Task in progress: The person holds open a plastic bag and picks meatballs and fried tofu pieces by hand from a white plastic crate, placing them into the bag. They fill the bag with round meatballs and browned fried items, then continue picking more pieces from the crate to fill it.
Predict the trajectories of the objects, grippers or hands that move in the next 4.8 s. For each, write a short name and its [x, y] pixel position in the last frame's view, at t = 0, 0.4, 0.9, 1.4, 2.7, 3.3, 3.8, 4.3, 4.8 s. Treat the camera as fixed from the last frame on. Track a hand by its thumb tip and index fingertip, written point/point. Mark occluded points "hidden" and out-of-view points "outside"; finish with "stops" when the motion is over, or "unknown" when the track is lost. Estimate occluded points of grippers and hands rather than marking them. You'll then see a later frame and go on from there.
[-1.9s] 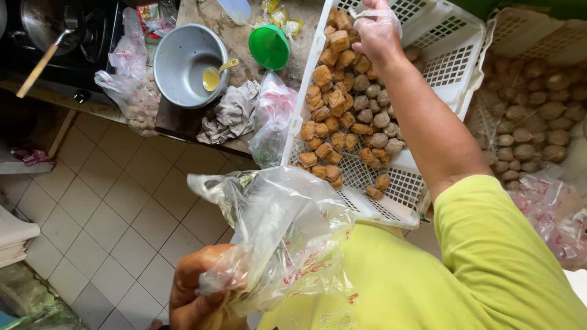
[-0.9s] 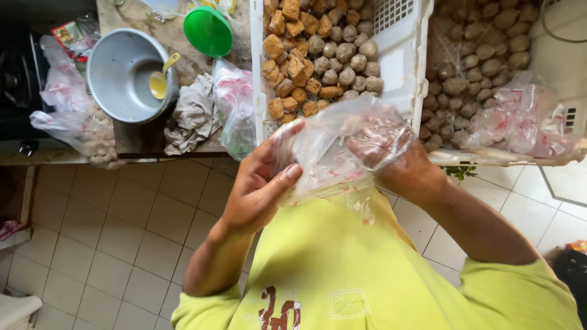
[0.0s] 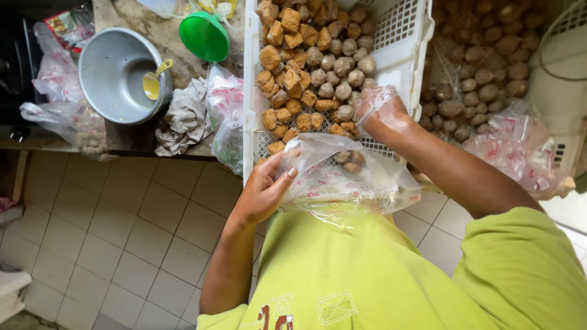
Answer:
clear plastic bag with red print: [344, 179] [343, 179] [327, 179] [337, 176] [344, 172] stops
left hand: [297, 172]/[304, 154] [295, 166]/[301, 148] [303, 164]/[313, 145] [299, 161]/[311, 141] [298, 167]/[308, 150] [294, 163]/[307, 147] [296, 161]/[308, 142] stops
right hand: [379, 97]/[372, 89] [361, 101]/[359, 99] [333, 184]/[335, 175] [347, 97]/[340, 80] [358, 89]/[358, 82] [371, 71]/[366, 64] [359, 129]/[351, 117] [376, 87]/[362, 83] [367, 124]/[362, 106]

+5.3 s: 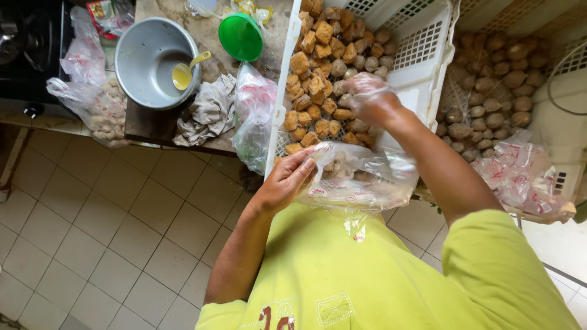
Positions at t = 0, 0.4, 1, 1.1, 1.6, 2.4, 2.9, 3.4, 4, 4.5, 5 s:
left hand: [313, 163]/[326, 151] [313, 162]/[324, 147] [319, 158]/[334, 141] [319, 159]/[333, 140] [327, 166]/[331, 170] [305, 156]/[322, 147] [307, 152]/[324, 143] [308, 152]/[324, 141] [313, 160]/[330, 149] [310, 154]/[325, 143] [310, 157]/[327, 149]
right hand: [349, 99]/[344, 93] [345, 93]/[342, 87] [358, 179]/[355, 161] [378, 189]/[376, 172] [394, 138]/[392, 133] [358, 180]/[346, 175] [364, 92]/[360, 81] [364, 166]/[356, 154] [336, 81]/[336, 66] [367, 130]/[358, 126] [357, 100]/[349, 82]

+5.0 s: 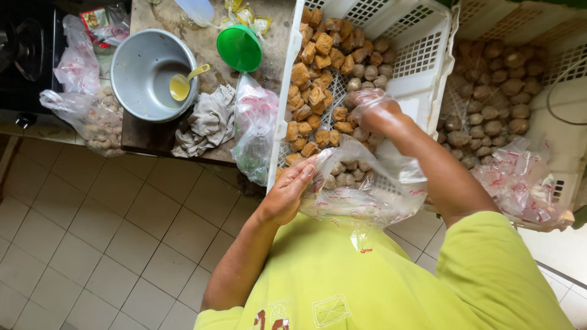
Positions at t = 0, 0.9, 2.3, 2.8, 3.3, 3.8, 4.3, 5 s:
clear plastic bag with red print: [360, 185] [353, 186] [360, 184] [356, 185] [362, 183] [351, 189] [342, 187] [353, 188]
right hand: [356, 107]/[348, 89] [356, 135]/[353, 128] [363, 90]/[369, 70] [359, 87]/[353, 83] [369, 103]/[371, 87] [361, 102]/[356, 89] [362, 203]/[360, 194] [374, 183]/[372, 177]

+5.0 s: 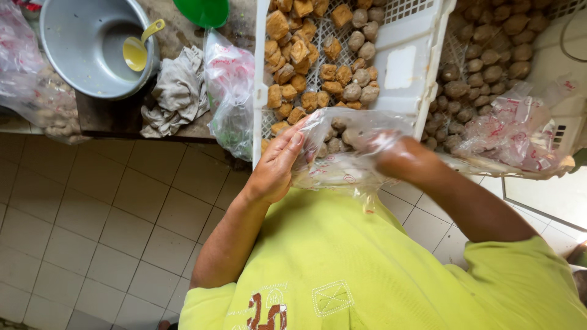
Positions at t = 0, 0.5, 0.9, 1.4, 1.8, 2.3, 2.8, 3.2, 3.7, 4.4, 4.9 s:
clear plastic bag with red print: [347, 151] [342, 149] [342, 148] [354, 147] [354, 147] [356, 151] [341, 151] [347, 152] [336, 156] [350, 152] [363, 150]
round grey meatball: hidden hidden hidden hidden hidden hidden hidden hidden [371, 92] [386, 84] [397, 79]
left hand: [300, 137]/[315, 119] [306, 141]/[322, 126] [300, 141]/[316, 129] [300, 139]/[315, 128] [299, 133]/[316, 124] [320, 152]/[336, 147] [325, 172]/[330, 178] [325, 180]/[325, 185] [307, 145]/[324, 141] [318, 172]/[320, 182] [299, 139]/[319, 135]
right hand: [368, 144]/[365, 137] [348, 154]/[345, 141] [355, 153]/[352, 153] [367, 77]/[357, 71] [368, 84]/[363, 76] [377, 75]/[375, 57] [374, 151]/[369, 144] [346, 102]/[345, 86] [353, 165]/[352, 155] [367, 90]/[362, 86] [413, 76]/[388, 73]

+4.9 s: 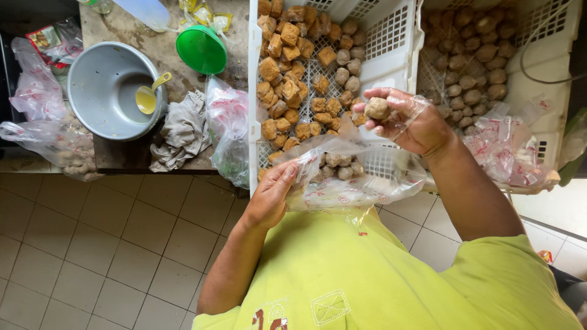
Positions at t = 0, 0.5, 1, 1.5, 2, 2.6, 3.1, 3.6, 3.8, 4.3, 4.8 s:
clear plastic bag with red print: [353, 174] [342, 179] [340, 176] [329, 177] [342, 171] [335, 178] [341, 169] [341, 173] [335, 176] [345, 172] [341, 173]
round grey meatball: hidden hidden hidden hidden hidden hidden hidden [345, 65] [352, 168] hidden hidden
left hand: [293, 168]/[311, 162] [286, 166]/[305, 158] [280, 166]/[299, 156] [293, 170]/[302, 163] [290, 170]/[303, 165] [291, 161]/[304, 152] [289, 156]/[304, 148] [289, 157]/[303, 145] [293, 162]/[305, 150] [289, 167]/[303, 156] [286, 163]/[300, 152]
right hand: [392, 105]/[370, 104] [347, 139]/[339, 134] [333, 79]/[333, 78] [344, 186]/[332, 167] [340, 67]/[339, 61] [337, 175]/[320, 168] [347, 70]/[349, 58] [340, 77]/[334, 58] [344, 178]/[330, 171] [358, 65]/[355, 63] [350, 70]/[350, 63]

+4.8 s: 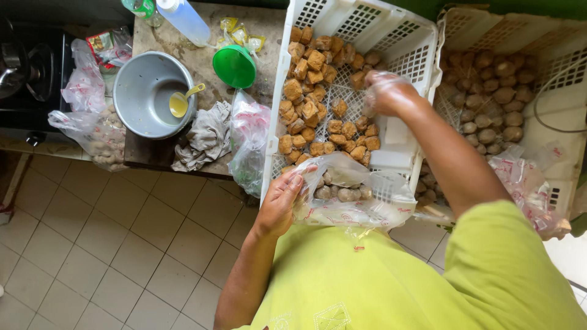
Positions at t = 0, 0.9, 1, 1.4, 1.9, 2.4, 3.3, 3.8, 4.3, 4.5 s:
round grey meatball: hidden [368, 111] [368, 111] [368, 111] [368, 111] [368, 111] [377, 132] [384, 147] hidden hidden
left hand: [299, 178]/[313, 170] [296, 180]/[311, 171] [296, 180]/[312, 171] [302, 177]/[318, 168] [303, 179]/[318, 167] [300, 181]/[314, 169] [329, 217]/[331, 213] [317, 180]/[331, 166] [301, 179]/[310, 159] [300, 194]/[301, 167]
right hand: [370, 98]/[370, 91] [372, 74]/[365, 60] [372, 76]/[363, 58] [377, 74]/[374, 65] [361, 131]/[356, 127] [371, 78]/[369, 77] [363, 115]/[363, 114] [378, 161]/[379, 139] [399, 204]/[396, 194] [462, 177]/[464, 170]

